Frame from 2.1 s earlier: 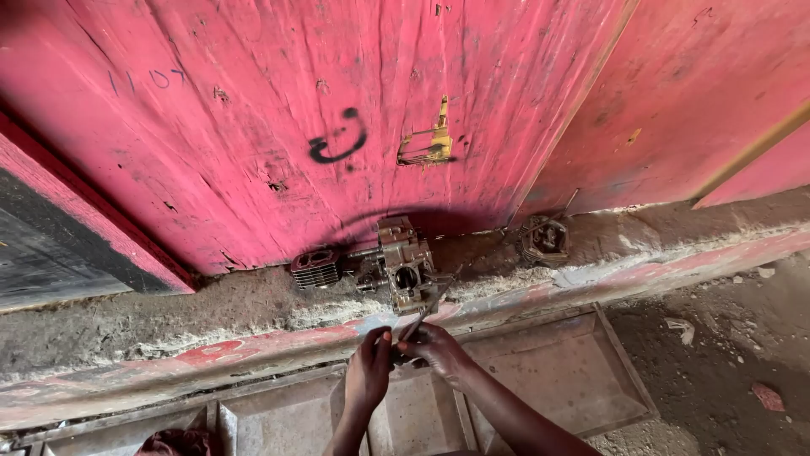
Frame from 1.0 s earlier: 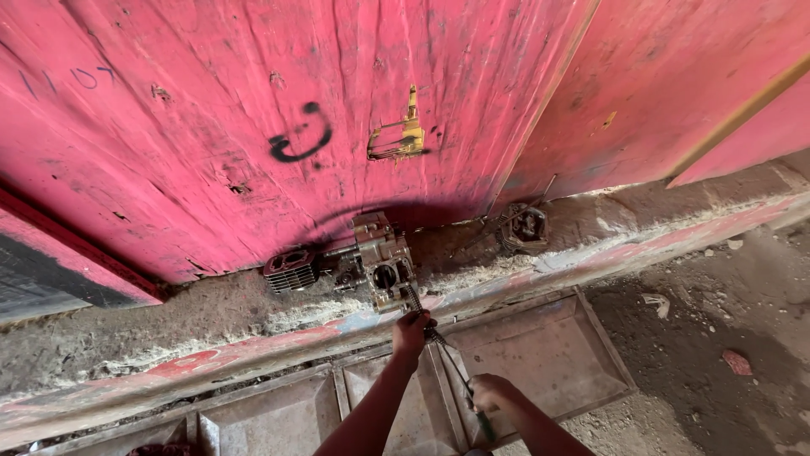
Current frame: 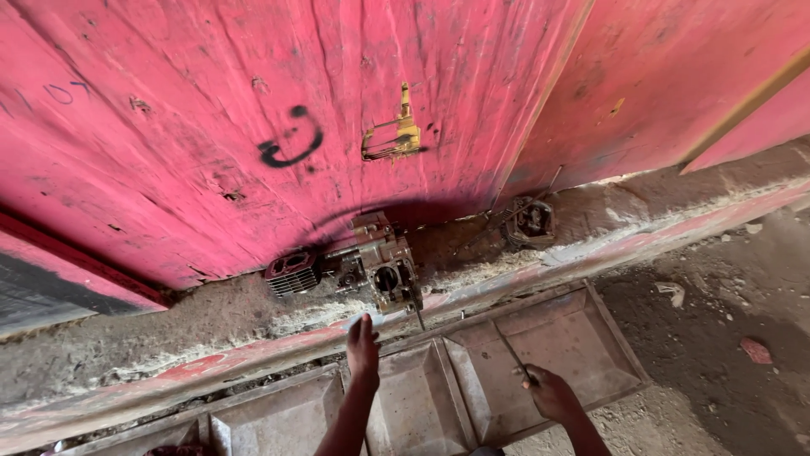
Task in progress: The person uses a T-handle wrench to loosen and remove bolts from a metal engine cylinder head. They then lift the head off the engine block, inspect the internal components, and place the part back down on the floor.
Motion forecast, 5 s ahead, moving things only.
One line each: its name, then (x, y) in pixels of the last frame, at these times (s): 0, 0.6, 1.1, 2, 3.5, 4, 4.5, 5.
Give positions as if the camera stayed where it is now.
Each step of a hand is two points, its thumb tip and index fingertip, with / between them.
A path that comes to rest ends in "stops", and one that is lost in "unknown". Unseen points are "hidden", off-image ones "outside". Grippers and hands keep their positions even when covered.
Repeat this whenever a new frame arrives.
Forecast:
T-handle wrench: (497, 222) (497, 222) (497, 222) (497, 222) (497, 222) (497, 222) (497, 222) (550, 227)
long screwdriver with green handle: (518, 360) (445, 273) (416, 236) (401, 219) stops
left hand: (364, 317)/(367, 318) (369, 236)/(382, 248) (370, 251)/(381, 253) (371, 253)/(384, 256) (372, 248)/(373, 243) stops
right hand: (526, 385)/(513, 375) (446, 298)/(450, 291) (422, 253)/(422, 245) (440, 271)/(435, 265) (382, 241)/(379, 240) (397, 222)/(390, 224) (477, 232)/(473, 239) (530, 230)/(524, 232)

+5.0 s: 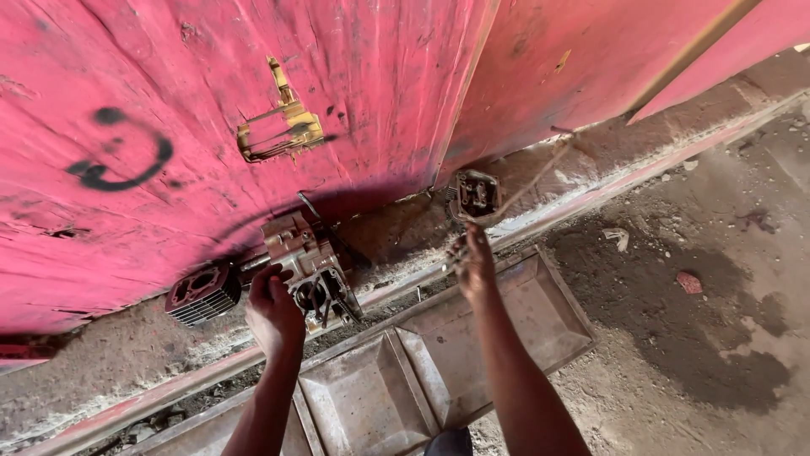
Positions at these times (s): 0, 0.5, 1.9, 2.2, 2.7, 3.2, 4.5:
finned metal cylinder head: (477, 196) (477, 196) (482, 269) (412, 310) (228, 348) (148, 402) (206, 372)
T-handle wrench: (494, 218) (502, 236) (500, 333) (472, 338) (342, 356) (309, 412) outside
left hand: (274, 282)/(283, 270) (271, 283)/(282, 269) (278, 299)/(256, 278) (371, 332)/(340, 322) (133, 328)/(251, 264) (104, 349)/(203, 277) (198, 414)/(280, 355)
right hand: (471, 224)/(466, 223) (509, 220)/(493, 227) (501, 289)/(501, 263) (455, 299)/(478, 254) (241, 410)/(313, 265) (254, 397)/(216, 347) outside

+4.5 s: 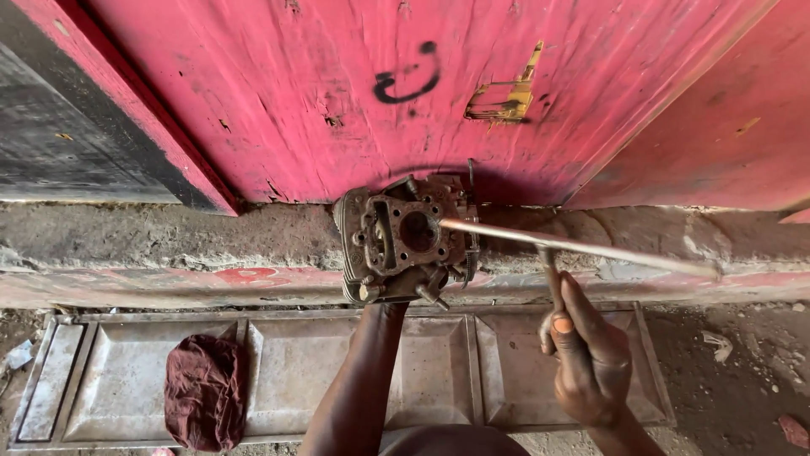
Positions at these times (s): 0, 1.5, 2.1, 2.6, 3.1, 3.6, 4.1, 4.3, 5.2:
finned metal cylinder head: (402, 241) (402, 238) (406, 223) (470, 226) (507, 237) (489, 238) (481, 258) (476, 250) (447, 262)
T-handle wrench: (558, 304) (575, 280) (503, 271) (493, 272) (527, 263) (562, 253) (562, 241) (623, 241) (589, 296)
left hand: (364, 278)/(436, 262) (365, 261)/(401, 236) (372, 213)/(400, 190) (415, 198)/(411, 179) (479, 211)/(488, 203) (445, 221)/(472, 226) (443, 227)/(479, 248) (438, 240)/(474, 238) (410, 251)/(429, 241)
right hand: (561, 326)/(573, 291) (555, 271)/(544, 252) (488, 234)/(474, 245) (509, 219)/(498, 211) (551, 215)/(544, 208) (540, 210)/(549, 194) (496, 210)/(497, 192) (584, 213)/(599, 179) (583, 288)/(567, 285)

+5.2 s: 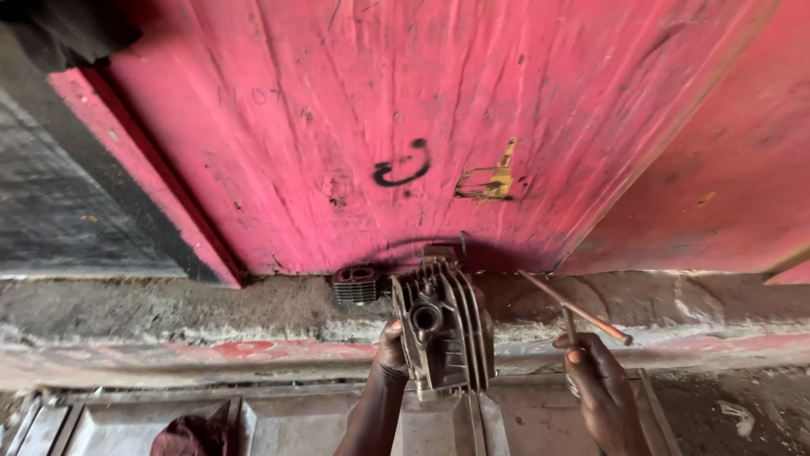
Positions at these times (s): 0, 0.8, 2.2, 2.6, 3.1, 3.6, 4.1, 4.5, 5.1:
finned metal cylinder head: (442, 329) (460, 305) (424, 302) (426, 307) (426, 312) stops
T-handle wrench: (578, 361) (526, 366) (549, 343) (510, 387) (506, 381) (540, 379) (559, 394) (518, 390) (533, 386)
left hand: (406, 319)/(424, 309) (435, 300)/(444, 299) (374, 306)/(413, 284) (365, 307)/(416, 285) (369, 312)/(415, 304) (367, 313)/(420, 295) (368, 316)/(422, 299) (364, 318)/(417, 294) (364, 315)/(402, 297)
right hand: (572, 353)/(556, 350) (528, 296)/(516, 327) (555, 350)/(553, 386) (520, 416)/(509, 408) (516, 414)/(509, 370) (548, 418)/(545, 368) (561, 434)/(567, 385) (525, 419)/(520, 375) (538, 413)/(536, 367)

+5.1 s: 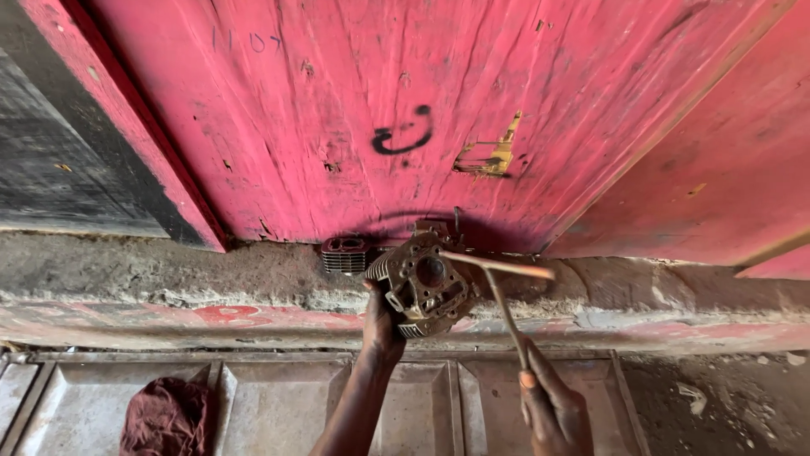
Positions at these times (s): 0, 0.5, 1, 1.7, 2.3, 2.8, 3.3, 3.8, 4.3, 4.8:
finned metal cylinder head: (421, 284) (432, 282) (432, 278) (433, 283) (499, 284) (531, 276) (474, 290) (443, 277) (433, 283) (442, 289)
T-handle wrench: (523, 355) (530, 354) (529, 355) (575, 332) (522, 327) (605, 305) (576, 325) (526, 344) (493, 342) (504, 346)
left hand: (360, 280)/(397, 266) (374, 276)/(406, 268) (374, 272)/(415, 264) (368, 275)/(409, 260) (502, 236)/(482, 239) (512, 260)/(477, 239) (434, 271)/(475, 266) (383, 280)/(429, 256) (381, 285)/(398, 263) (392, 278)/(415, 258)
right hand: (526, 380)/(527, 338) (537, 379)/(535, 340) (533, 374)/(535, 336) (557, 324)/(543, 305) (527, 289)/(507, 286) (574, 273)/(596, 249) (552, 325)/(533, 298) (522, 367)/(528, 326) (490, 366)/(494, 321) (502, 375)/(510, 328)

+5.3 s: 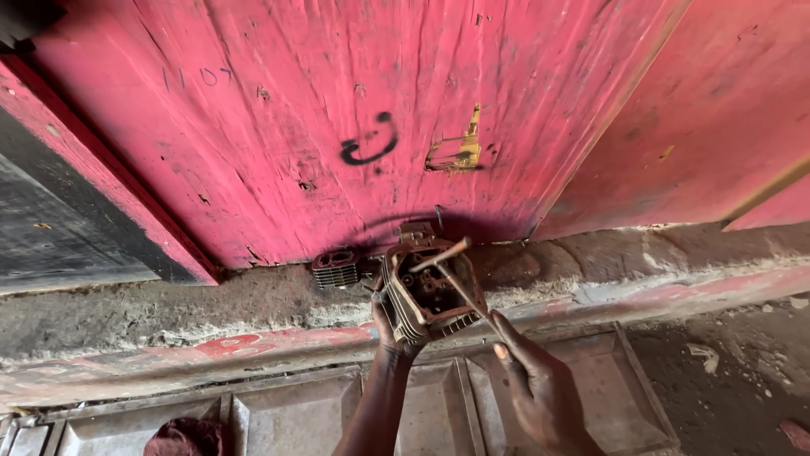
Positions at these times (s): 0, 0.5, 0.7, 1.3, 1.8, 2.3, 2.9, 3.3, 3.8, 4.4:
finned metal cylinder head: (432, 290) (434, 292) (431, 288) (415, 286) (408, 284) (410, 287) (414, 287) (398, 289) (404, 291) (397, 299)
T-handle wrench: (496, 332) (499, 334) (497, 335) (526, 334) (515, 327) (519, 329) (533, 325) (585, 351) (533, 273) (512, 277)
left hand: (385, 294)/(413, 266) (379, 292)/(415, 265) (377, 294)/(394, 265) (384, 281)/(415, 245) (367, 293)/(396, 262) (364, 292)/(393, 263) (353, 298)/(385, 270) (386, 296)/(422, 276) (300, 380)/(339, 342) (294, 349)/(331, 319)
right hand: (499, 359)/(501, 313) (505, 361)/(503, 318) (499, 361)/(500, 319) (530, 359)/(530, 318) (516, 352)/(517, 310) (518, 350)/(522, 311) (525, 347)/(530, 307) (581, 321)/(570, 327) (528, 274)/(531, 269) (498, 272)/(498, 276)

